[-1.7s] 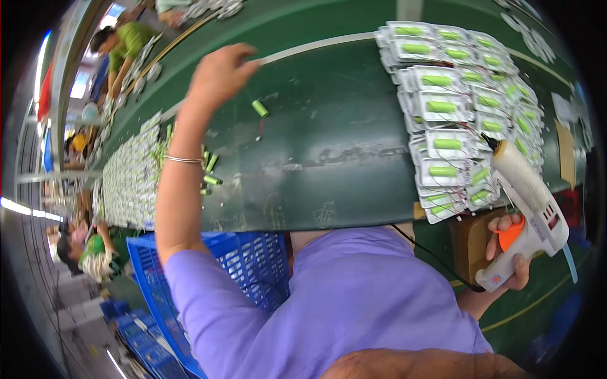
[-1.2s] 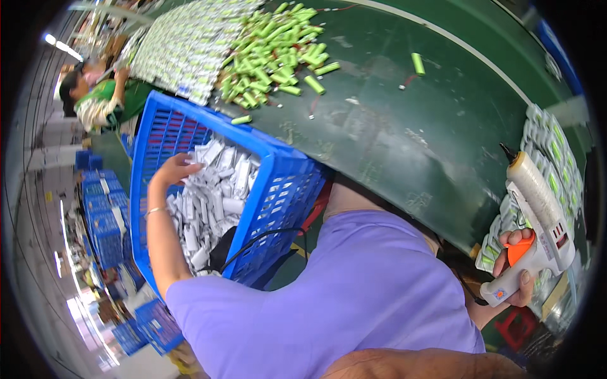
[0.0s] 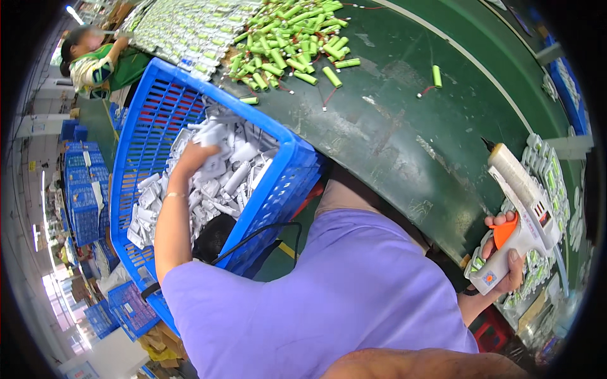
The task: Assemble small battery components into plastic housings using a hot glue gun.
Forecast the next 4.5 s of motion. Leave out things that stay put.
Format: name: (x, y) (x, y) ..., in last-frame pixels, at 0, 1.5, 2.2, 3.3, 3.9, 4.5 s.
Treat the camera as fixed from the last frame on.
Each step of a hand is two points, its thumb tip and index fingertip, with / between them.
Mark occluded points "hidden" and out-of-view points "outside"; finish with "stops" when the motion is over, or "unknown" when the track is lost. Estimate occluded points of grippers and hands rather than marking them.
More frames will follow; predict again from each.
white hot glue gun: hidden (513, 189) (512, 199) (520, 247) (521, 249) (514, 235)
left hand: (216, 149)/(213, 136) (269, 187)/(268, 149) (261, 163)/(262, 144) (390, 73)/(410, 48) (426, 137)/(415, 121) (442, 133)/(431, 126)

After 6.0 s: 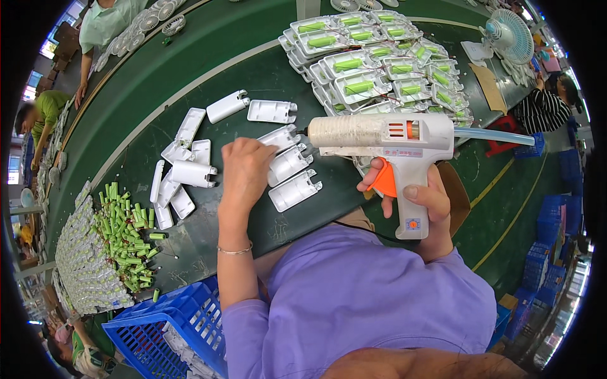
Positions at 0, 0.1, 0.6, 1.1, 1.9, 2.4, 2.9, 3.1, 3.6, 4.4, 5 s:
white hot glue gun: (394, 135) (398, 137) (401, 137) (401, 134) (394, 137) (392, 131) (392, 135) (391, 132) (393, 131) (400, 130) (366, 132)
white plastic housing: (271, 112) (272, 113) (272, 126) stops
white plastic housing: (228, 106) (228, 106) (232, 90) (267, 101) (261, 110) stops
white plastic housing: (193, 174) (193, 174) (193, 174) (193, 174) (201, 156) (244, 186) (243, 187) (243, 187) (245, 193) (258, 96) (251, 98)
white plastic housing: (200, 153) (200, 153) (200, 153) (200, 153) (200, 153) (200, 153) (207, 143) (198, 163) (222, 180) (248, 79) (243, 82)
left hand: (267, 156)/(271, 149) (269, 144)/(281, 132) (226, 101)/(224, 83) (257, 113)/(262, 104) (197, 152)/(176, 149) (231, 212)/(227, 198) (202, 158)/(201, 148) (210, 176)/(202, 181) (231, 197)/(226, 195) (243, 95)/(240, 90) (150, 233)/(138, 223)
right hand: (415, 190)/(381, 146) (417, 191)/(384, 146) (419, 190)/(387, 147) (423, 186)/(386, 151) (417, 189)/(380, 152) (417, 186)/(380, 150) (417, 185)/(384, 149) (413, 187)/(379, 150) (417, 187)/(380, 150) (419, 180)/(386, 149) (396, 181)/(359, 149)

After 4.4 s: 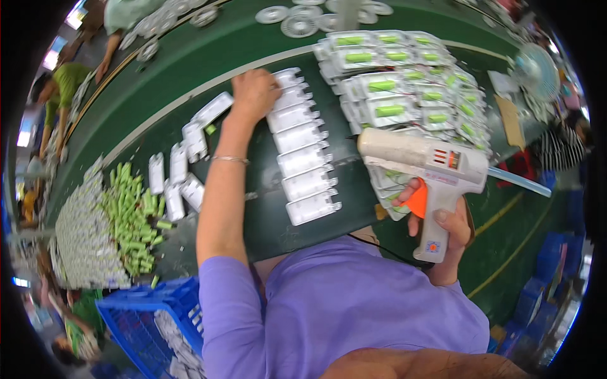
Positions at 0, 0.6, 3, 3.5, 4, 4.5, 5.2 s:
white hot glue gun: (433, 159) (403, 156) (390, 199) (399, 189) (391, 183) (362, 176) (395, 169)
green wired battery: hidden hidden (298, 210) (316, 207) stops
green wired battery: hidden hidden (224, 182) (224, 182) (229, 181) (205, 189) (308, 184)
left hand: (276, 94)/(274, 88) (159, 217)/(148, 205) (297, 212)/(294, 203) (314, 212)/(312, 204) (222, 182)/(226, 172) (212, 194)/(204, 187) (308, 186)/(305, 179)
right hand: (444, 212)/(415, 175) (425, 211)/(391, 172) (400, 242)/(384, 214) (415, 236)/(393, 205) (410, 233)/(387, 201) (376, 223)/(361, 198) (405, 215)/(385, 197)

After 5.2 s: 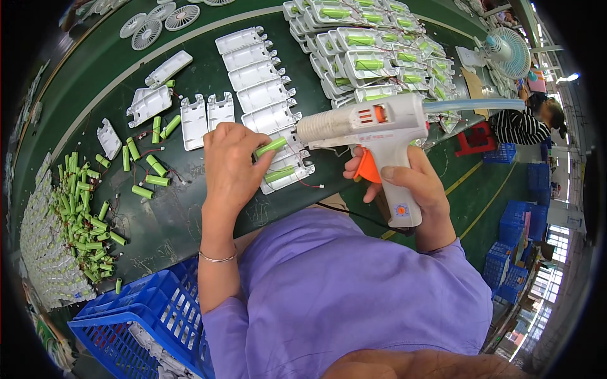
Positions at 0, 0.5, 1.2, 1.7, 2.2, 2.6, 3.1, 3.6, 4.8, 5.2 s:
white hot glue gun: (370, 123) (377, 122) (357, 114) (356, 111) (333, 103) (332, 102) (365, 93) (374, 89) (322, 68) (350, 64)
green wired battery: (156, 165) (156, 165) (119, 189) (195, 180) (188, 176) (197, 157) (263, 120) stops
green wired battery: (142, 191) (142, 191) (142, 191) (142, 191) (142, 191) (142, 191) (142, 191) (142, 191) (157, 130) (248, 93)
left hand: (269, 151)/(265, 143) (240, 141)/(237, 132) (130, 187)/(123, 185) (209, 188)/(212, 173) (202, 176)/(193, 167) (208, 162)/(203, 154) (266, 127)/(261, 118) (263, 129)/(257, 120) (162, 142)/(154, 134) (250, 101)/(244, 94)
right hand: (386, 171)/(359, 154) (400, 171)/(367, 145) (382, 167)/(350, 142) (379, 161)/(349, 139) (352, 152)/(328, 135) (347, 147)/(333, 141) (380, 142)/(352, 124) (393, 140)/(362, 119) (335, 109)/(321, 108) (361, 107)/(337, 96)

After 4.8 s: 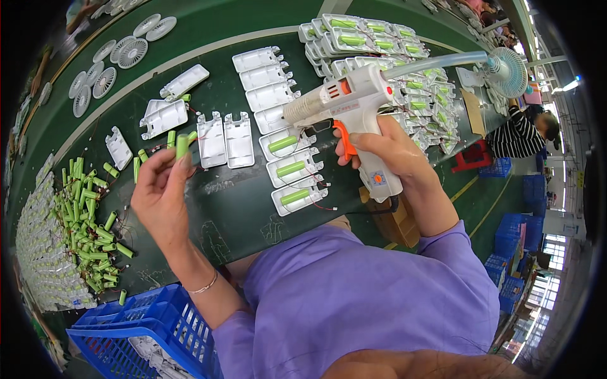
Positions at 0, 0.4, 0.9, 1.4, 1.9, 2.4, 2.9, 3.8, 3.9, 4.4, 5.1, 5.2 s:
white hot glue gun: (341, 97) (368, 95) (384, 91) (342, 72) (328, 72) (375, 58) (371, 56) (306, 47) (314, 47) (331, 43) (335, 44) (338, 42)
green wired battery: (182, 147) (268, 117) (282, 116) stops
green wired battery: (169, 173) (169, 173) (169, 173) (177, 188) (164, 145) (270, 96) stops
green wired battery: hidden (139, 163) (139, 163) (139, 163) (139, 163) (139, 163) (139, 163) (139, 163) (139, 163) (125, 167) (171, 114) (222, 84)
green wired battery: hidden hidden hidden hidden hidden hidden hidden (169, 204) (159, 203) (136, 226) stops
left hand: (182, 158)/(173, 148) (268, 123)/(263, 115) (277, 123)/(272, 115) (176, 190)/(168, 185) (164, 152)/(157, 139) (268, 102)/(264, 95) (183, 132)/(179, 126) (170, 205)/(160, 205) (162, 207)/(154, 207) (129, 169)/(127, 162) (172, 125)/(166, 119) (220, 93)/(213, 90)
right hand: (353, 138)/(338, 135) (377, 137)/(354, 124) (399, 136)/(369, 116) (360, 111)/(332, 100) (336, 111)/(326, 114) (388, 97)/(358, 85) (388, 94)/(356, 80) (310, 80)/(302, 83) (321, 80)/(311, 83) (340, 76)/(320, 72) (345, 76)/(322, 71) (348, 75)/(325, 69)

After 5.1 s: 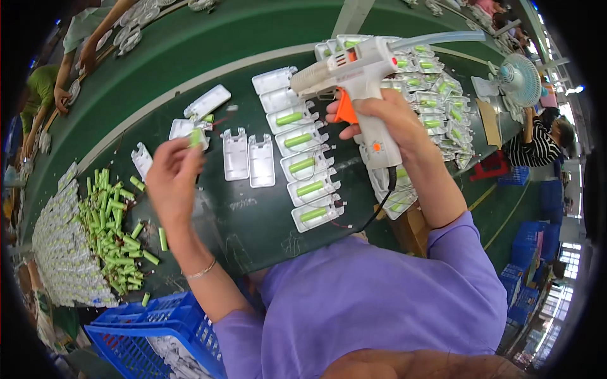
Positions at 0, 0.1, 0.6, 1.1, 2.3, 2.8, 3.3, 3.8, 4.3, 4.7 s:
white hot glue gun: (348, 69) (351, 67) (362, 63) (328, 66) (341, 61) (343, 58) (339, 56) (307, 48) (314, 43) (330, 38)
green wired battery: (195, 138) (242, 109) (280, 96) (273, 99) (279, 95) stops
green wired battery: (201, 164) (201, 164) (201, 164) (201, 164) (201, 164) (197, 171) (201, 208) (183, 189) (202, 112) (271, 72)
left hand: (197, 147)/(190, 141) (241, 117)/(234, 113) (276, 102)/(273, 95) (269, 104)/(266, 95) (273, 102)/(268, 97) (197, 180)/(191, 176) (204, 203)/(185, 196) (190, 194)/(184, 193) (208, 124)/(202, 118) (267, 79)/(260, 76)
right hand: (358, 103)/(338, 95) (361, 102)/(340, 93) (373, 98)/(350, 93) (331, 95)/(323, 104) (344, 91)/(329, 88) (352, 87)/(334, 83) (355, 89)/(335, 83) (312, 75)/(306, 78) (314, 73)/(311, 77) (330, 64)/(320, 64)

